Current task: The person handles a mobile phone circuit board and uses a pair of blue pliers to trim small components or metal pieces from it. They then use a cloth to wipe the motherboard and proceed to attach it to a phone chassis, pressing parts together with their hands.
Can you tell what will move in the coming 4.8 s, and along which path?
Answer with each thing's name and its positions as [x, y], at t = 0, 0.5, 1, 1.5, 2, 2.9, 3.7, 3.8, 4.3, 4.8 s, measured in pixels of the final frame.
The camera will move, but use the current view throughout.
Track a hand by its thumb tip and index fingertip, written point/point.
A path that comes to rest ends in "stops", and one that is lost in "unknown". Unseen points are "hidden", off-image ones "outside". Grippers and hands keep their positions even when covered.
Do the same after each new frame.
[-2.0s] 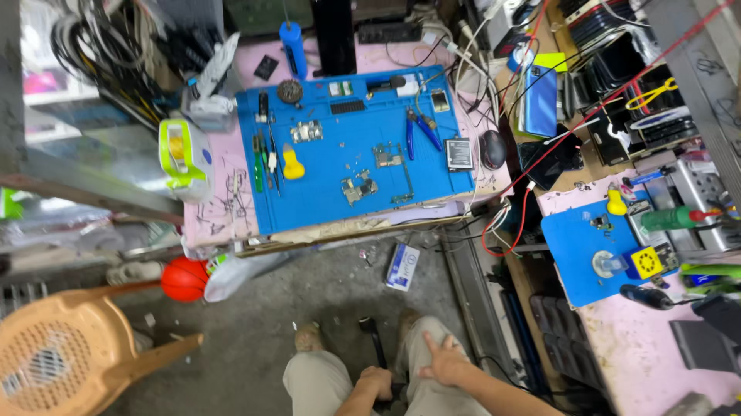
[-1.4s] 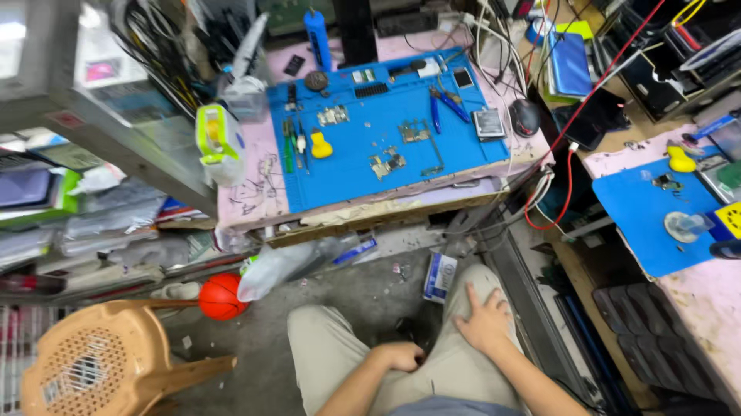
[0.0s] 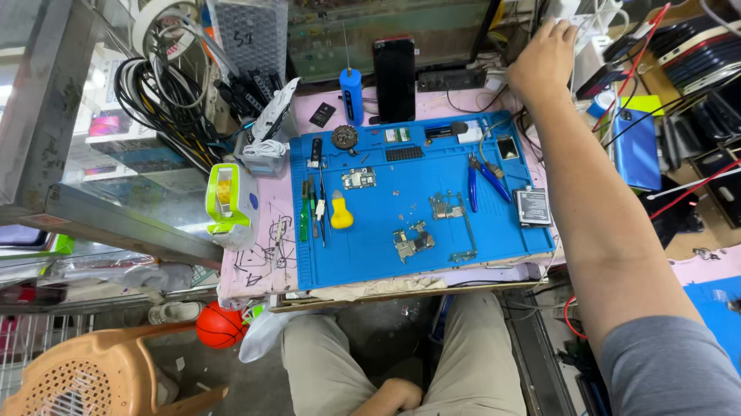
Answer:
phone circuit board: [413, 242] [413, 242] [413, 242] [408, 251] [416, 253] [417, 257] [418, 256] [418, 257] [413, 256] [408, 250]
blue-handled pliers: [482, 177] [482, 177] [482, 177] [482, 177] [482, 177] [482, 177] [482, 177] [482, 177] [482, 177] [476, 192]
left hand: outside/[416, 415] outside/[420, 414] [403, 309]/[403, 300] [407, 278]/[399, 250] [409, 272]/[402, 243] [408, 271]/[404, 244] [412, 286]/[413, 244] [412, 286]/[413, 244] [411, 276]/[404, 248] [407, 266]/[402, 243]
right hand: [519, 62]/[546, 39] [517, 65]/[545, 20] [458, 250]/[457, 236] [457, 267]/[453, 259] [445, 275]/[443, 254] [440, 276]/[442, 261] [442, 276]/[443, 262] [442, 277]/[442, 262] [444, 277]/[441, 263] [491, 213]/[493, 198]

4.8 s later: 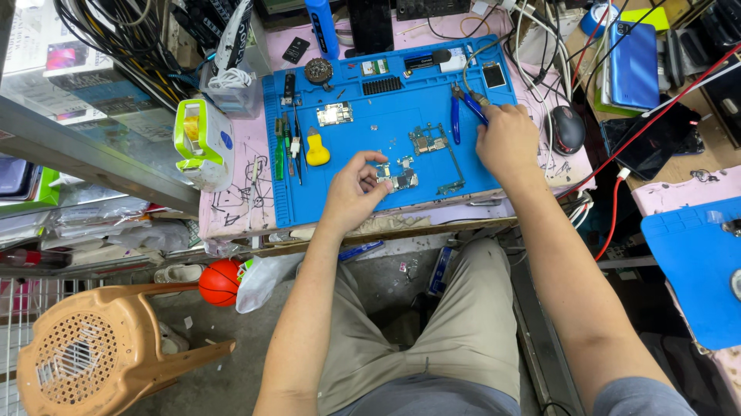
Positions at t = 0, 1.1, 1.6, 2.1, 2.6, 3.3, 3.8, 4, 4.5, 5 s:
phone circuit board: [397, 177] [391, 182] [396, 187] [396, 185] [395, 185] [388, 186] [386, 188] stops
blue-handled pliers: [465, 107] [461, 225] [416, 222] [414, 214] [413, 214] [422, 226] [417, 226] [414, 223] [414, 225] [418, 233]
left hand: [392, 186]/[386, 163] [390, 197]/[387, 151] [398, 197]/[396, 160] [394, 197]/[393, 187] stops
right hand: [481, 127]/[483, 110] [453, 223]/[460, 223] [420, 223]/[403, 230] [421, 212]/[404, 220] [420, 209]/[413, 226] [424, 211]/[427, 227] [421, 224]/[409, 238] [419, 220]/[411, 237] [418, 217]/[409, 234] [403, 241]/[417, 250]

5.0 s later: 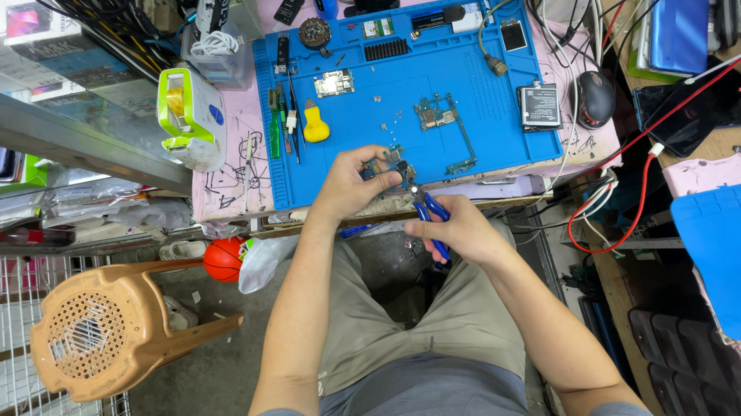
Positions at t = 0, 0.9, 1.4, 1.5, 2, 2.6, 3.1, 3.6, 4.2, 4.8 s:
phone circuit board: [390, 169] [390, 169] [383, 164] [382, 162] [393, 162] [398, 163] [391, 164] [391, 167] [394, 160] [407, 173]
blue-handled pliers: [428, 214] [421, 207] [459, 221] [481, 222] [493, 168] [498, 166] [460, 193] [445, 201] [439, 205] [444, 185]
small dark metal piece: hidden hidden [444, 198] [464, 186] [487, 132] [480, 123] stops
left hand: [401, 178]/[397, 164] [403, 179]/[395, 173] [394, 170]/[388, 164] [391, 166]/[387, 161] [393, 163]/[392, 146] [404, 167]/[397, 140] [395, 182]/[388, 137] [389, 178]/[405, 141] [389, 169]/[389, 140] [379, 184]/[395, 177]
right hand: [412, 222]/[427, 231] [420, 217]/[406, 203] [441, 235]/[449, 239] [487, 252]/[483, 250] [482, 167]/[474, 168] [498, 168]/[493, 140] [461, 192]/[457, 179] [446, 204]/[437, 186] [439, 208]/[429, 191] [438, 194]/[437, 175]

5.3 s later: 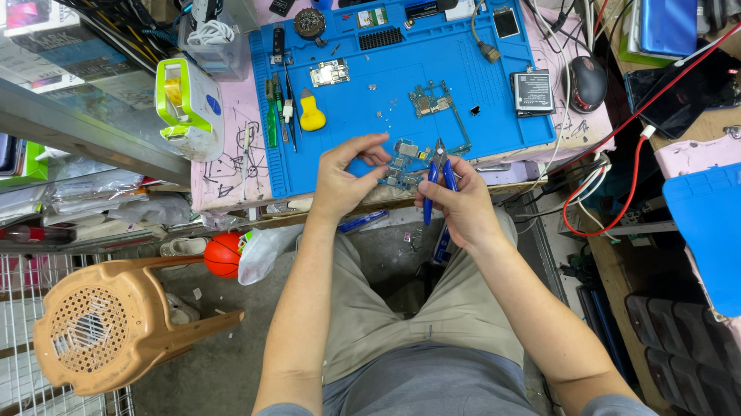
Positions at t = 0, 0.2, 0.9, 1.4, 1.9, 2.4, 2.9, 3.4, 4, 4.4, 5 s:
phone circuit board: [403, 165] [405, 164] [398, 166] [382, 136] [383, 139] [382, 155] [376, 154] [377, 153] [380, 150] [379, 155] [377, 160]
blue-handled pliers: [439, 173] [439, 173] [437, 174] [433, 183] [415, 196] [421, 196] [420, 195] [418, 197] [414, 188] stops
left hand: [385, 170]/[386, 137] [386, 171]/[390, 137] [382, 172]/[391, 163] [376, 148]/[370, 111] [383, 162]/[373, 113] [378, 158]/[383, 137] [382, 162]/[382, 138] [381, 161]/[375, 144] [382, 159]/[387, 129] [385, 164]/[391, 138] [384, 165]/[386, 148]
right hand: [424, 182]/[433, 165] [426, 181]/[434, 165] [425, 179]/[429, 164] [437, 184]/[427, 165] [414, 202]/[403, 185] [420, 201]/[408, 188] [420, 202]/[407, 186] [418, 203]/[406, 187] [413, 188]/[400, 175] [411, 184]/[399, 173] [413, 181]/[398, 178]

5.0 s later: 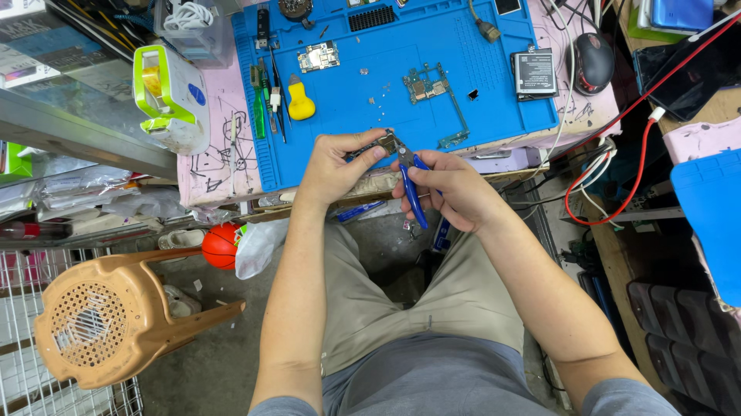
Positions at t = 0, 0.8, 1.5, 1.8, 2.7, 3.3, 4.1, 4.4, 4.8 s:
right hand: [412, 168]/[396, 165] [405, 170]/[395, 176] [403, 176]/[405, 170] [405, 175]/[404, 171] [418, 182]/[401, 171] [407, 191]/[399, 181] [411, 191]/[397, 179] [415, 194]/[399, 177] [419, 190]/[401, 175]

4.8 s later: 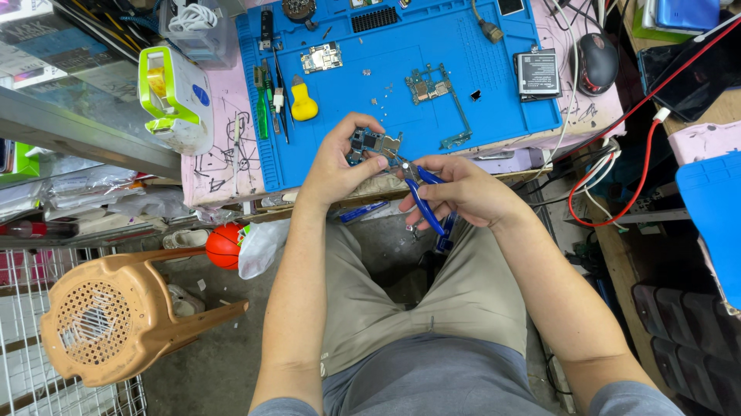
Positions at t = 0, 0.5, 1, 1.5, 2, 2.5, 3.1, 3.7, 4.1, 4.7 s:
blue-handled pliers: [419, 185] [418, 185] [413, 180] [406, 165] [424, 176] [445, 170] [423, 148] [417, 143] [412, 151] [419, 161]
silver metal shield cover: [387, 146] [387, 145] [388, 145] [389, 142] [396, 141] [385, 135] [386, 133] [389, 134] [391, 137] [395, 125]
left hand: [386, 161]/[381, 132] [385, 160]/[380, 131] [386, 160]/[381, 133] [387, 155]/[380, 130] [387, 155]/[382, 130] [382, 152]/[375, 119] [382, 146]/[378, 121] [385, 146]/[380, 124] [385, 148]/[380, 128] [377, 145]/[372, 124]
right hand: [420, 190]/[402, 176] [422, 190]/[403, 176] [400, 207]/[408, 170] [411, 180]/[410, 158] [431, 160]/[411, 174] [432, 179]/[415, 165] [439, 168]/[437, 156] [434, 162]/[423, 144] [405, 169]/[425, 159] [422, 135]/[416, 159]

